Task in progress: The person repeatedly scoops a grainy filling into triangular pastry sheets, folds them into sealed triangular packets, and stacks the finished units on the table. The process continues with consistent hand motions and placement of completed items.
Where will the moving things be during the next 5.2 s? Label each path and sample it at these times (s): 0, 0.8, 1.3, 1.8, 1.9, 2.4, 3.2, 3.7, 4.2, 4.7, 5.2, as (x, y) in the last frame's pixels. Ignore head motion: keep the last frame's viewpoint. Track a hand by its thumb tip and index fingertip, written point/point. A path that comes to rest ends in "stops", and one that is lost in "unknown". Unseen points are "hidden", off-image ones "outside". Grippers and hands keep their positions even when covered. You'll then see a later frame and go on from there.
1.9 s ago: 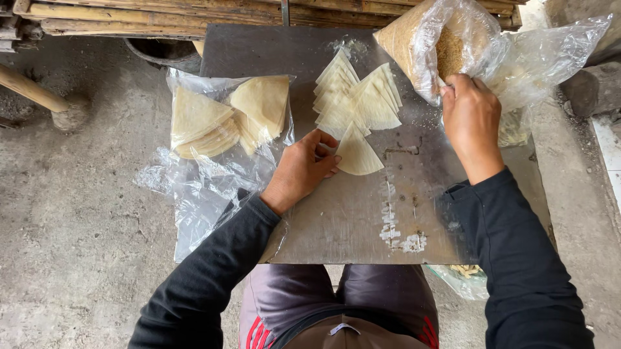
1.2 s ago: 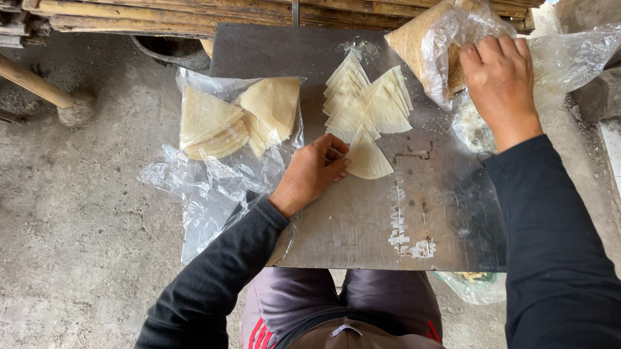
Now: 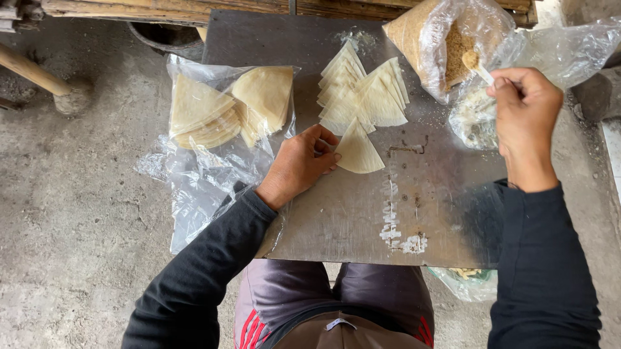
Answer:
small white plastic spoon: (478, 68) (357, 156) (357, 154) (432, 102) (469, 82) (443, 94) stops
left hand: (337, 156)/(332, 143) (327, 162)/(323, 147) (325, 157)/(323, 143) (327, 150)/(326, 138) (327, 149)/(326, 138) (330, 152)/(331, 139) (337, 160)/(336, 146) (340, 162)/(341, 153) (338, 167)/(342, 158) (344, 167)/(342, 154) (344, 159)/(341, 149)
right hand: (497, 76)/(493, 69) (377, 162)/(370, 154) (375, 165)/(368, 156) (455, 120)/(451, 113) (494, 98)/(487, 92) (396, 150)/(392, 138) (365, 160)/(356, 152) (353, 168)/(351, 161) (354, 172)/(351, 161) (355, 165)/(355, 156) (357, 162)/(358, 156)

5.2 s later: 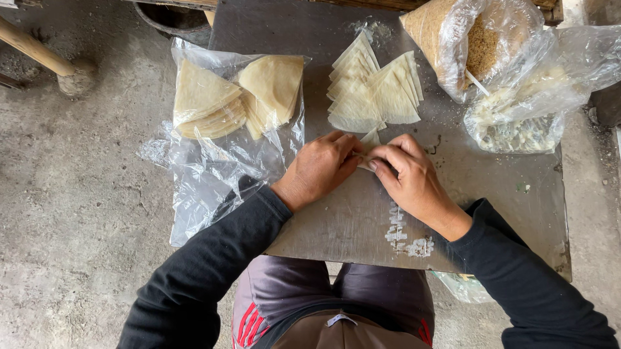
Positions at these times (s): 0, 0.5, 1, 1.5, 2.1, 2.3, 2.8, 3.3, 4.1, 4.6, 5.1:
triangular pastry sheet: (368, 153) (363, 154) (364, 162) (361, 159) (361, 162) (360, 161) (362, 157) (362, 158) (365, 158) (582, 233) (520, 310)
left hand: (359, 161)/(356, 148) (355, 171)/(354, 156) (355, 175)/(351, 165) (354, 168)/(348, 162) (354, 170)/(349, 163) (353, 167)/(348, 160) (354, 165)/(349, 155) (354, 164)/(352, 151) (348, 160)/(353, 149) (353, 162)/(356, 148) (357, 153)/(357, 147)
right hand: (374, 163)/(375, 157) (365, 175)/(369, 166) (366, 186)/(371, 171) (363, 179)/(364, 165) (365, 178)/(368, 171) (366, 171)/(368, 165) (369, 165)/(368, 157) (370, 163)/(367, 151) (366, 173)/(367, 144) (574, 246)/(588, 243) (513, 298)/(524, 289)

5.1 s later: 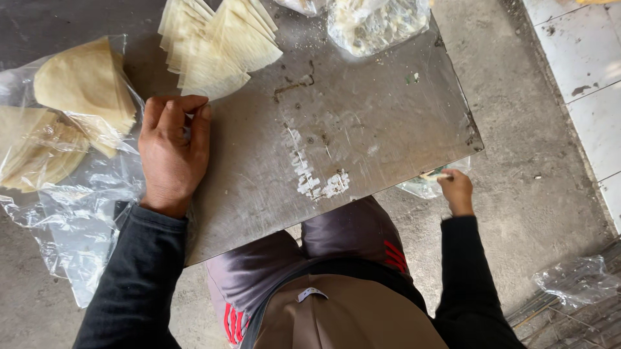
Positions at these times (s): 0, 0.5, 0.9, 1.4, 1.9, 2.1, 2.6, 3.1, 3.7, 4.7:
small white plastic spoon: (287, 6) (287, 6) (287, 6) (287, 6) (287, 6) (287, 6) (287, 6) outside outside (249, 19)
triangular pastry sheet: (247, 41) (247, 41) (247, 41) outside outside outside (212, 25) (218, 25) stops
left hand: (203, 107)/(199, 101) (154, 40)/(140, 28) (130, 25)/(112, 16) outside outside outside (143, 2)/outside (137, 4)/outside (136, 6)/outside outside
right hand: (431, 170)/(438, 158) (478, 60)/(474, 62) outside outside outside outside (182, 9)/outside outside outside outside

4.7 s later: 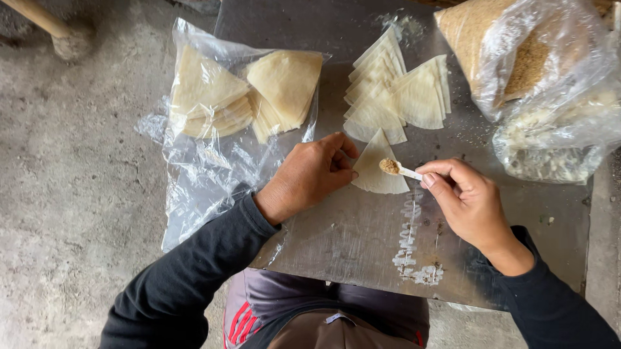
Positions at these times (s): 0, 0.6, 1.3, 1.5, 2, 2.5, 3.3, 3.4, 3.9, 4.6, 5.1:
small white plastic spoon: (402, 171) (397, 158) (587, 43) (560, 48) hidden hidden hidden hidden hidden hidden hidden
triangular pastry sheet: (378, 167) (378, 167) (395, 161) (397, 158) (403, 169) (408, 167) (419, 161) (420, 161) (421, 160) (422, 156) (421, 144)
left hand: (352, 175)/(350, 156) (356, 158)/(354, 141) (365, 142)/(368, 123) (373, 137)/(375, 121) (382, 141)/(385, 124) (402, 134)/(405, 113) (413, 135)/(420, 112) (413, 136)/(420, 115) (411, 144)/(432, 118) (420, 145)/(431, 120) (423, 148)/(435, 121)
right hand: (428, 177)/(422, 169) (425, 175)/(419, 161) (583, 85)/(585, 78) (577, 65)/(577, 54) (443, 183)/(434, 164) (439, 157)/(441, 136) (446, 149)/(445, 129) (445, 146)/(448, 126) (445, 151)/(442, 132) (441, 162)/(441, 138) (450, 146)/(448, 126)

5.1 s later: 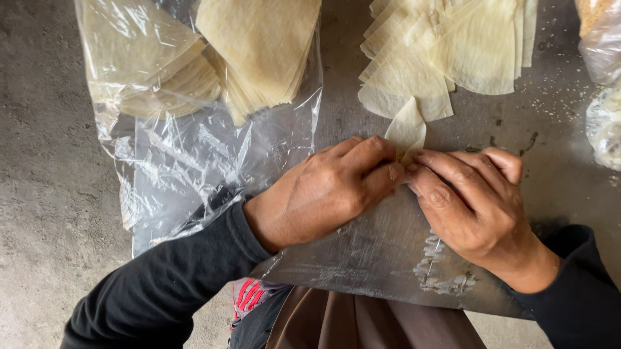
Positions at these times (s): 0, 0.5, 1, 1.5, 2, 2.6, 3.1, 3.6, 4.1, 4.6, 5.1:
triangular pastry sheet: (407, 138) (411, 193) (415, 191) (409, 188) (411, 192) (412, 190) (414, 183) (416, 180) (419, 185) (421, 182) (581, 287)
left hand: (381, 191)/(395, 167) (393, 215)/(399, 199) (392, 225)/(399, 206) (391, 217)/(386, 203) (393, 216)/(381, 199) (395, 207)/(385, 193) (398, 205)/(391, 190) (392, 204)/(402, 182) (382, 202)/(403, 179) (381, 193)/(401, 168) (399, 194)/(397, 167)
right hand: (414, 180)/(411, 168) (418, 209)/(421, 202) (408, 229)/(414, 216) (406, 226)/(415, 215) (409, 226)/(415, 220) (412, 216)/(417, 206) (415, 206)/(417, 197) (420, 199)/(423, 180) (425, 199)/(428, 190) (409, 204)/(432, 151) (595, 325)/(611, 312)

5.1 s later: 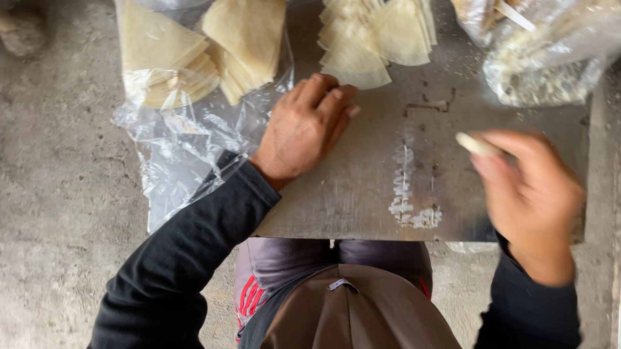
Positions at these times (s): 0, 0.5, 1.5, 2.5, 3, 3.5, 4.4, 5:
small white plastic spoon: (513, 15) (513, 15) (513, 15) (513, 15) (513, 15) (513, 15) outside outside
triangular pastry sheet: (402, 35) (402, 35) (402, 35) outside (380, 21) (371, 82) (376, 92) (376, 92)
left hand: (354, 109)/(349, 89) (350, 103)/(347, 95) (332, 84)/(325, 59) (329, 77)/(321, 54) (337, 65)/(342, 50) (352, 98)/(341, 75) (348, 101)/(339, 84) (343, 104)/(337, 87)
right hand: (490, 167)/(494, 154) (480, 246)/(481, 244) (412, 71)/(415, 45) (412, 4)/(422, 10) (403, 38)/(406, 40) (377, 117)/(376, 111) outside outside

